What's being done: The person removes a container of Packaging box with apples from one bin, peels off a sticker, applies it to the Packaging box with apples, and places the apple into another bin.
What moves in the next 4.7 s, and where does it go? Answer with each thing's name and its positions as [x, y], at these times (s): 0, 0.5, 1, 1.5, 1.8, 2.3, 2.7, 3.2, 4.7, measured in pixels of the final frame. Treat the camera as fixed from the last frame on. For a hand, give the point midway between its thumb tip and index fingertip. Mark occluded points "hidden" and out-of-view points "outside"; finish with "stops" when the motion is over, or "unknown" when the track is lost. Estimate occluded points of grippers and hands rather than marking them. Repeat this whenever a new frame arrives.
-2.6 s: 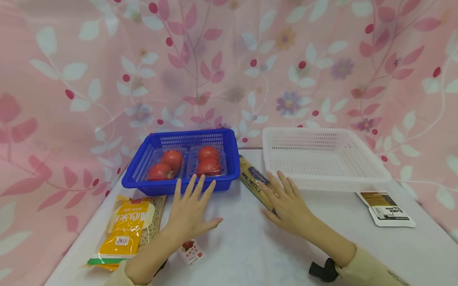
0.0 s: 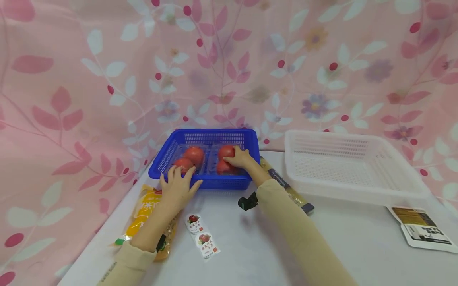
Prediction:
clear plastic box of red fruit: [227, 160] [227, 159] [226, 159] [226, 158] [227, 158] [227, 155] [225, 148] [230, 144] [266, 189]
left hand: [196, 175] [203, 179] [211, 170] [221, 163] [223, 161] [225, 157] [223, 152] [227, 149] [267, 203]
right hand: [228, 151] [224, 154] [223, 155] [223, 155] [224, 154] [224, 152] [223, 147] [226, 141] [269, 192]

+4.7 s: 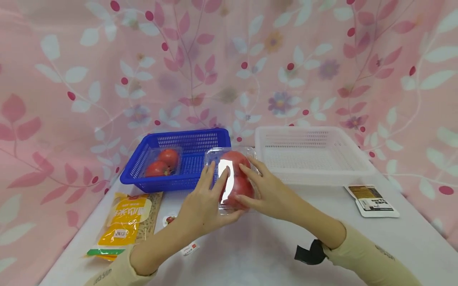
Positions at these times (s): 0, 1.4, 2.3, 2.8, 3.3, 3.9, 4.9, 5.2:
clear plastic box of red fruit: [234, 180] [251, 236] stops
white sticker backing strip: [181, 240] [181, 240] [181, 240] [181, 240] [183, 234] [185, 236] [209, 204] [222, 204]
fruit label sticker: [170, 221] [170, 221] [170, 221] [170, 221] [175, 220] hidden [212, 196] [226, 192]
left hand: [235, 192] [248, 252] [219, 239] [175, 223] [182, 232] [184, 234] [215, 203] [230, 197]
right hand: [236, 182] [256, 242] [257, 233] [256, 226] [254, 228] [252, 228] [242, 208] [236, 203]

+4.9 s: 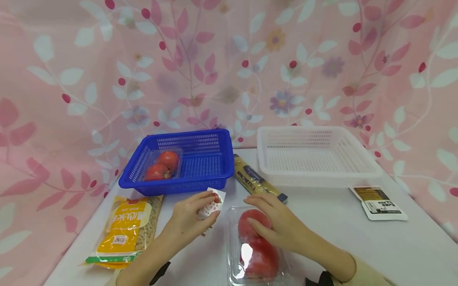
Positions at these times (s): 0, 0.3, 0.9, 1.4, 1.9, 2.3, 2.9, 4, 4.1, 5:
white sticker backing strip: [210, 209] [224, 208] [233, 207] [234, 208] [227, 217] [219, 222] [206, 227] [201, 235] stops
fruit label sticker: [213, 201] [227, 197] [237, 200] [237, 201] [242, 200] [243, 199] [257, 197] [253, 226] [253, 227] [254, 232]
left hand: [216, 208] [232, 203] [241, 208] [239, 210] [226, 215] [219, 221] [209, 219] [205, 228] stops
right hand: [244, 214] [238, 209] [238, 216] [239, 217] [243, 209] [247, 205] [259, 204] [262, 237] [262, 238] [259, 245]

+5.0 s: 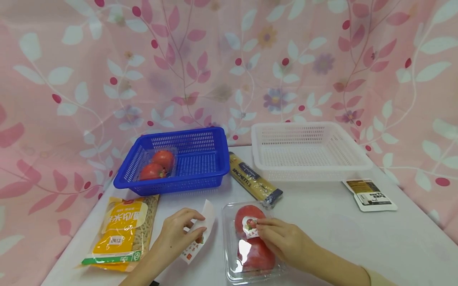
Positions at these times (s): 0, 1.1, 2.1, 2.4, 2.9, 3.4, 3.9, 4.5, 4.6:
clear plastic box of red fruit: [253, 240] [251, 243] [251, 239] [248, 230] stops
white sticker backing strip: [200, 231] [200, 233] [200, 234] [199, 230] [199, 215] [198, 222] [189, 235] stops
left hand: [202, 226] [202, 228] [202, 229] [201, 226] [198, 217] [198, 219] [187, 232] [187, 245] [194, 241]
right hand: [256, 239] [254, 252] [251, 261] [251, 254] [254, 255] [253, 256] [256, 260] [257, 255] [257, 249]

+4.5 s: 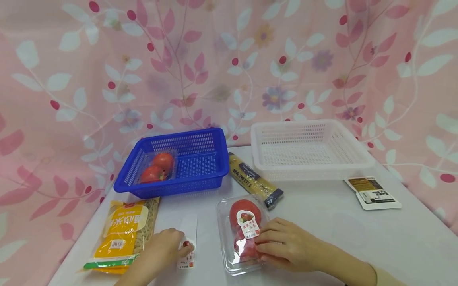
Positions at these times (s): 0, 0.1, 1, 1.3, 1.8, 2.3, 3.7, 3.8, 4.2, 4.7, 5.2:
clear plastic box of red fruit: [246, 233] [246, 233] [248, 234] [248, 233] [249, 232] [251, 232] [259, 201] [261, 196] [271, 181] [286, 165] [301, 146]
fruit label sticker: [248, 224] [248, 224] [247, 224] [247, 225] [249, 223] [251, 222] [259, 191] [261, 187] [271, 172] [286, 155] [301, 136]
left hand: [188, 247] [195, 243] [239, 233] [241, 243] [245, 245] [248, 245] [253, 212] [254, 208] [263, 193] [280, 173] [295, 152]
right hand: [257, 257] [256, 251] [259, 244] [256, 249] [255, 246] [256, 245] [262, 213] [264, 209] [274, 194] [289, 175] [305, 153]

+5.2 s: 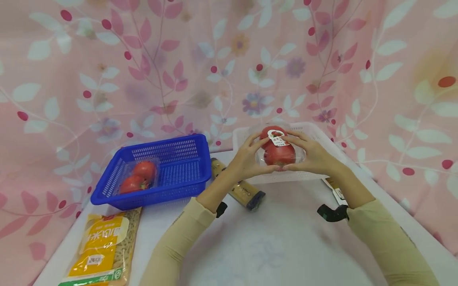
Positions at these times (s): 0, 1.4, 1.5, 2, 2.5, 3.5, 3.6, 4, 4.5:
clear plastic box of red fruit: [278, 148] [294, 151] stops
fruit label sticker: [278, 138] [294, 143] stops
left hand: [273, 154] [291, 155] [290, 156] [290, 158] [289, 158] [271, 157] [268, 157] [243, 161] [214, 179]
right hand: [283, 154] [296, 155] [296, 155] [298, 156] [296, 154] [292, 149] [289, 149] [269, 155] [240, 174]

